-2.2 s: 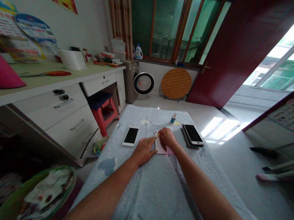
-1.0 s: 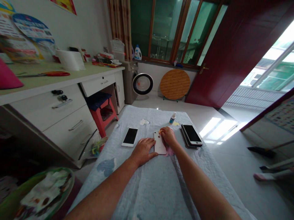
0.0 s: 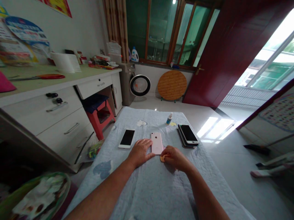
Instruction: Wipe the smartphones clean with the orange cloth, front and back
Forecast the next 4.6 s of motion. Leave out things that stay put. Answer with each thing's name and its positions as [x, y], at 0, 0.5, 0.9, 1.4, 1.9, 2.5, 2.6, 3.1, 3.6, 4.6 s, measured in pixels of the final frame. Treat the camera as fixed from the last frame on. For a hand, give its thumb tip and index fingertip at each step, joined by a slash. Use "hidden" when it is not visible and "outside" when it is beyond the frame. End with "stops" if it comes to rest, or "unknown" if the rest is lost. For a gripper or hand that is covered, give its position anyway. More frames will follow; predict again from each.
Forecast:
pink smartphone with white front: [157, 143] [157, 143] [157, 143] [156, 142] [156, 142] [159, 141] [158, 142] [157, 144] [157, 145] [188, 131]
orange cloth: [163, 158] [169, 143] [170, 144] [174, 147] stops
left hand: [155, 155]/[154, 143] [154, 155]/[154, 144] [154, 155]/[154, 145] [150, 151]/[156, 147] [149, 148]/[155, 142] [150, 148]/[156, 142] [149, 148]/[155, 142] [149, 151]/[156, 145] [149, 148]/[155, 144] [146, 144]/[151, 139]
right hand: [167, 158]/[161, 157] [171, 143]/[168, 145] [172, 145]/[169, 142] [153, 152]/[158, 150] [154, 150]/[158, 150] [165, 148]/[162, 139] [165, 147]/[162, 139] [162, 148]/[160, 147] [157, 153]/[159, 145] [187, 134]/[192, 130]

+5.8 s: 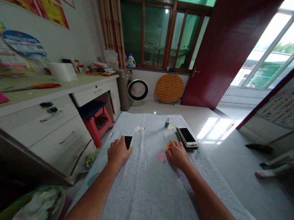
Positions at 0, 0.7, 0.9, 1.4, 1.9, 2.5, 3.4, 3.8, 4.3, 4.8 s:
white smartphone: [125, 145] [133, 145] [145, 151] [147, 153] [153, 154] stops
orange cloth: [169, 148] [168, 149] [166, 149] [165, 149] [157, 154] [157, 143] [159, 162] [159, 145] [149, 142] [159, 142]
left hand: [131, 146]/[123, 138] [137, 147]/[132, 134] [147, 156]/[145, 141] [149, 168]/[147, 145] [155, 169]/[152, 151] [153, 168]/[154, 152] [154, 167]/[153, 150] [152, 168]/[153, 151] stops
right hand: [169, 149]/[169, 145] [168, 148]/[168, 150] [167, 149]/[166, 150] [165, 150]/[164, 150] [159, 155]/[156, 155] [157, 144]/[157, 145] [163, 164]/[158, 164] [160, 144]/[159, 144] [150, 140]/[149, 141] [160, 140]/[159, 141]

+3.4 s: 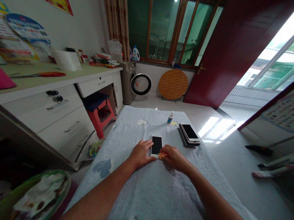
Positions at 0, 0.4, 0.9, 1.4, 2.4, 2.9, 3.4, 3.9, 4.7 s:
orange cloth: [162, 155] [161, 139] [152, 136] [162, 136] [155, 135] [153, 147] [160, 150] [155, 138] [157, 154]
left hand: [156, 159]/[155, 144] [154, 160]/[155, 145] [155, 160]/[157, 146] [156, 160]/[156, 146] [156, 161]/[157, 147] [154, 160]/[152, 139] [156, 161]/[155, 145] stops
right hand: [165, 157]/[160, 156] [162, 138]/[161, 138] [153, 134]/[152, 135] [163, 135]/[161, 136] [156, 135]/[156, 137] [153, 145]/[152, 148] [160, 150]/[158, 152] [155, 138]/[154, 140] [155, 155]/[154, 156]

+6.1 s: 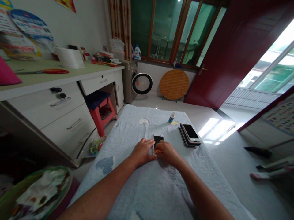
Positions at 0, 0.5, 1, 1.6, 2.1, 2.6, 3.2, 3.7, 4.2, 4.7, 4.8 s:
orange cloth: [158, 152] [159, 137] [153, 136] [162, 135] [154, 135] [154, 140] [157, 154] [157, 154] [163, 157] [164, 152] [163, 148]
left hand: [156, 160]/[157, 143] [158, 160]/[158, 143] [158, 160]/[159, 144] [158, 159]/[158, 143] [158, 160]/[158, 144] [158, 159]/[156, 137] [157, 160]/[157, 143] stops
right hand: [158, 153]/[156, 154] [160, 137]/[159, 138] [153, 134]/[152, 135] [163, 134]/[162, 135] [155, 133]/[154, 134] [155, 139]/[154, 141] [156, 154]/[154, 156] [156, 155]/[154, 156] [165, 157]/[163, 159] [165, 152]/[161, 153] [164, 148]/[161, 149]

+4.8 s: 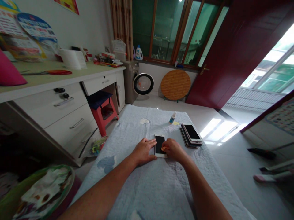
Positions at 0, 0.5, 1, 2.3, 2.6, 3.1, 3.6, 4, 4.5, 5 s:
orange cloth: [164, 149] [162, 138] [160, 152] [163, 134] [156, 134] [162, 134] [163, 134] [164, 134] [166, 144] [166, 147]
right hand: [165, 148]/[162, 149] [162, 138]/[160, 139] [160, 152]/[158, 153] [164, 133]/[162, 134] [157, 132]/[156, 134] [163, 133]/[162, 134] [156, 133]/[155, 134] [165, 133]/[165, 135] [167, 142]/[167, 146] [168, 145]/[168, 149]

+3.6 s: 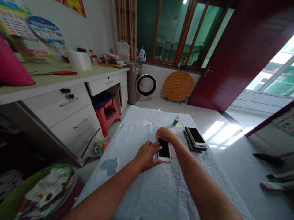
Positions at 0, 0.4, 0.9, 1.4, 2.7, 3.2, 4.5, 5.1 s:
orange cloth: [167, 136] [168, 137] [169, 146] [170, 151] [171, 163] [168, 162] [161, 160] [174, 159]
left hand: [161, 163]/[163, 148] [163, 163]/[163, 147] [163, 162]/[163, 147] [162, 162]/[163, 148] [162, 163]/[162, 147] [160, 156]/[162, 148] [159, 154]/[163, 148] [162, 162]/[163, 148]
right hand: [159, 135]/[158, 136] [169, 135]/[169, 137] [171, 145]/[171, 149] [172, 148]/[171, 153] [171, 161]/[169, 164] [167, 160]/[166, 160] [160, 159]/[160, 158] [174, 159]/[171, 158]

